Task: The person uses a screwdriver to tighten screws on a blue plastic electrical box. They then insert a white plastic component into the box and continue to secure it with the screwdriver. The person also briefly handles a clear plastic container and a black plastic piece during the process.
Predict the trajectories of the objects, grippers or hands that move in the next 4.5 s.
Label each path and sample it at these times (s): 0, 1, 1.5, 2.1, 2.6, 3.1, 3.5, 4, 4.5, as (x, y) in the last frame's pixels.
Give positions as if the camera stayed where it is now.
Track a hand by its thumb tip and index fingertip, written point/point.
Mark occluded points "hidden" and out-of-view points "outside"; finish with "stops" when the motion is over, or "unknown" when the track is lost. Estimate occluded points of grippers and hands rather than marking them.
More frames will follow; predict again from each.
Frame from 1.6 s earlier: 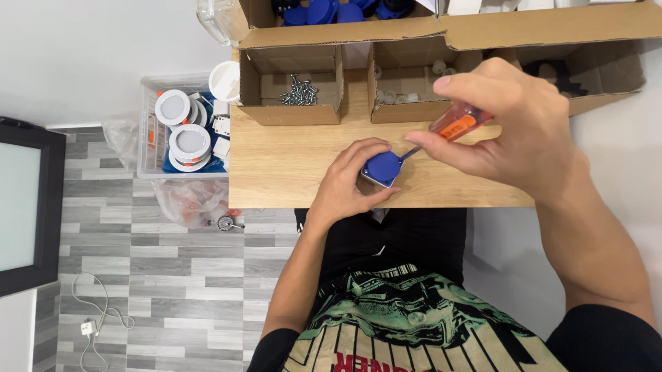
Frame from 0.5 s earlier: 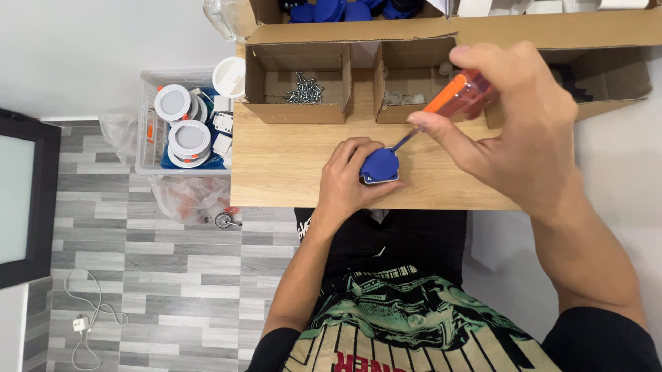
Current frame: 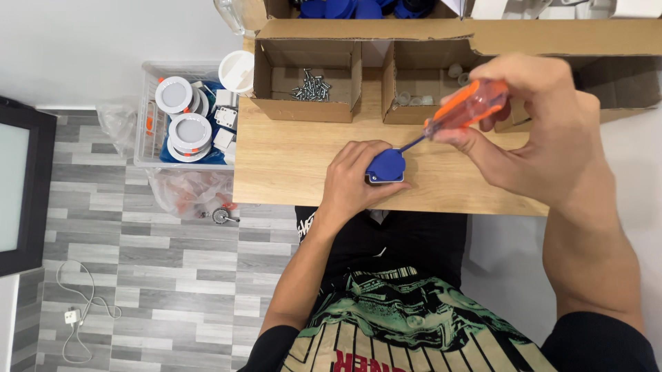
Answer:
orange-handled screwdriver: (445, 122) (355, 70) (351, 71) (451, 114) (482, 182) (487, 202) (487, 218) (490, 225) (493, 225)
small metal screw: hidden hidden hidden (344, 83) (355, 157) (367, 184) (369, 188) (370, 197) (373, 203)
left hand: (413, 186)/(391, 149) (412, 179)/(385, 147) (412, 180)/(384, 150) (400, 173)/(375, 140) (360, 176)/(350, 146) (371, 189)/(372, 177) (368, 189)/(369, 179) (370, 196)/(372, 188) (373, 202)/(375, 196)
right hand: (435, 132)/(476, 79) (369, 85)/(389, 69) (363, 84)/(374, 65) (478, 131)/(530, 131) (525, 202)/(574, 198) (529, 220)/(576, 214) (527, 242)/(581, 242) (531, 247)/(589, 244) (536, 242)/(586, 237)

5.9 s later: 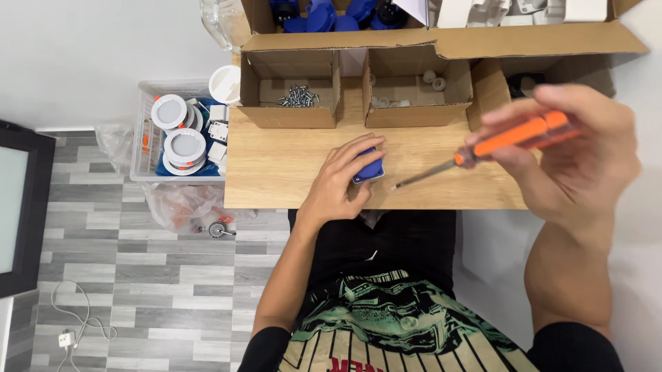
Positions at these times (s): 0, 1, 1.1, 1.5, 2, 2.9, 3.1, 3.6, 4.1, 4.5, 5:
orange-handled screwdriver: (474, 154) (421, 118) (420, 116) (410, 117) (412, 120) (406, 119) (409, 120) (416, 125) (418, 124) (406, 130) (405, 129)
white electrical box with blue lid: (367, 166) (369, 180) stops
small metal screw: (393, 188) (380, 161) hidden hidden hidden hidden hidden hidden hidden hidden hidden
left hand: (367, 182)/(385, 154) (388, 208)/(384, 159) stops
right hand: (495, 146)/(546, 95) (412, 125)/(428, 69) (398, 126)/(427, 64) (424, 117)/(406, 64) (391, 139)/(413, 74) (401, 118)/(397, 75) (419, 127)/(405, 75) (377, 146)/(413, 82) (388, 136)/(413, 73) (425, 136)/(390, 80) (365, 153)/(401, 90)

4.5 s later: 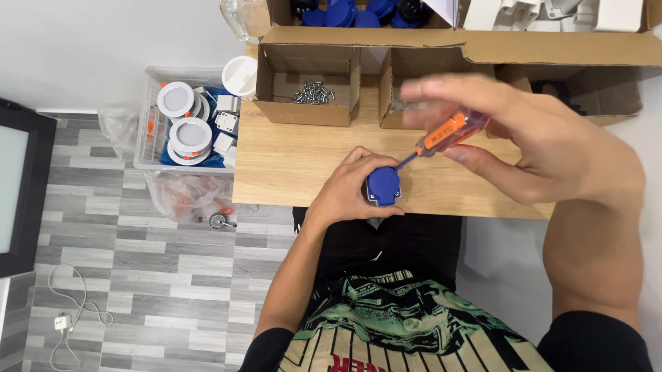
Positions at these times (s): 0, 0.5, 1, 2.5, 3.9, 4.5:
orange-handled screwdriver: (437, 139) (432, 137) (433, 128) (433, 131) (424, 141) (421, 131)
right hand: (455, 146)/(425, 87) (387, 159)/(432, 97) (421, 146)/(435, 86) (442, 141)/(426, 78) (393, 150)/(424, 108) (399, 148)/(405, 136)

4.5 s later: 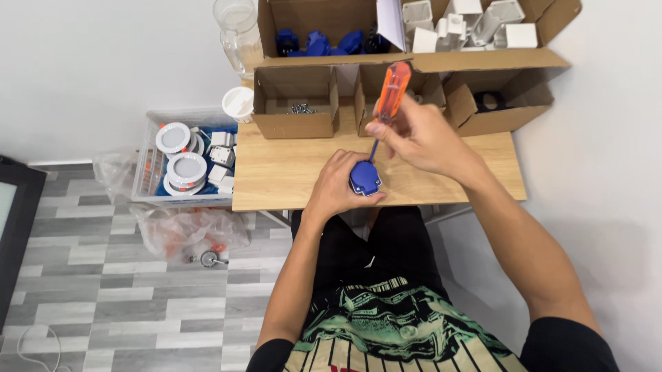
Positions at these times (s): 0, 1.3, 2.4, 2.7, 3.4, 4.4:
orange-handled screwdriver: (386, 112) (435, 151) (426, 150) stops
white electrical box with blue lid: (364, 178) (376, 166) (387, 170) (389, 165) (390, 167) (384, 169)
left hand: (381, 198)/(371, 160) (383, 185)/(369, 148) (391, 174)/(384, 147) (395, 181)/(386, 140) (393, 181)/(387, 145) (389, 180)/(381, 146)
right hand: (371, 128)/(376, 120) (415, 158)/(419, 148) (397, 194)/(390, 157) (402, 176)/(397, 143) (404, 182)/(397, 149) (392, 196)/(392, 156)

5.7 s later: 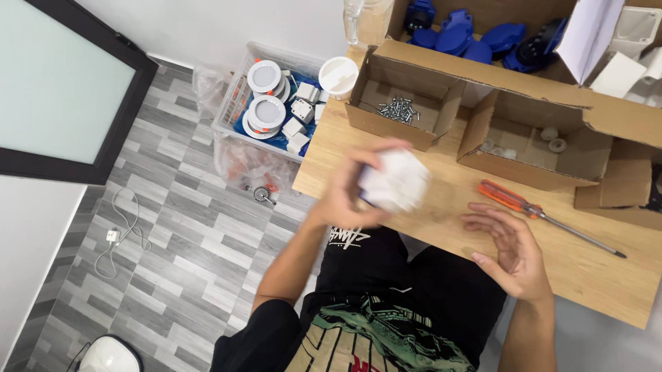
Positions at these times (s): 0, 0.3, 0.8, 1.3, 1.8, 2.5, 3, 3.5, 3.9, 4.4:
white electrical box with blue lid: (394, 181) (277, 78) (299, 116) hidden hidden hidden hidden hidden hidden hidden
blue socket with black terminal core: hidden hidden hidden hidden (471, 28) (515, 39) (458, 205) (467, 213) (464, 218) (476, 215)
flat black gasket: hidden hidden hidden hidden hidden hidden hidden hidden outside (492, 239)
left hand: (389, 213)/(380, 169) (290, 93)/(256, 54) (301, 124)/(292, 102) (327, 18)/(328, 5) (479, 56)/(468, 15) (531, 62)/(533, 12) (470, 216)/(479, 201) (477, 238)/(482, 200) (475, 248)/(475, 205) (471, 245)/(473, 207)
right hand: (473, 255)/(485, 215) (470, 250)/(474, 216) (465, 245)/(463, 214) (468, 248)/(465, 219) (480, 249)/(475, 226) (643, 220)/(650, 207) (655, 176)/(652, 173) outside/(660, 183) outside (492, 240)/(501, 235)

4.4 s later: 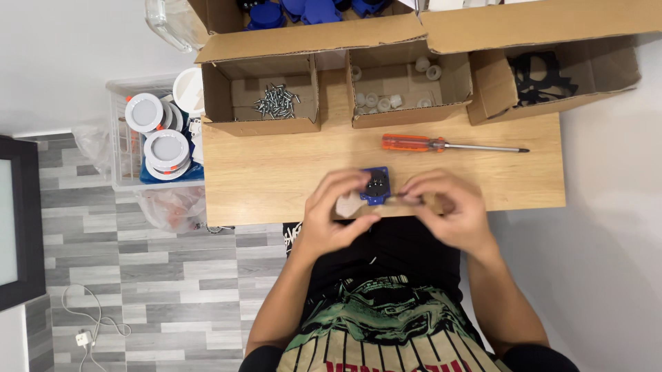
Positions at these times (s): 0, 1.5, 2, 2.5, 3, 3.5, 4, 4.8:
flat black gasket: (401, 199) (378, 191) (374, 178) (375, 178) (376, 185) (376, 187) (374, 187) (381, 187)
left hand: (383, 216)/(369, 179) (363, 193)/(368, 194) (362, 185)/(367, 184) (365, 186)/(370, 183) (368, 194)/(369, 193) (366, 198)/(367, 198) (383, 205)/(360, 202) (387, 207)/(384, 185)
right hand: (403, 199)/(407, 193) (390, 196)/(386, 194) (393, 184)/(386, 184) (388, 184)/(384, 183) (389, 191)/(387, 196) (388, 193)/(386, 195) (392, 195)/(385, 195) (400, 187)/(393, 181)

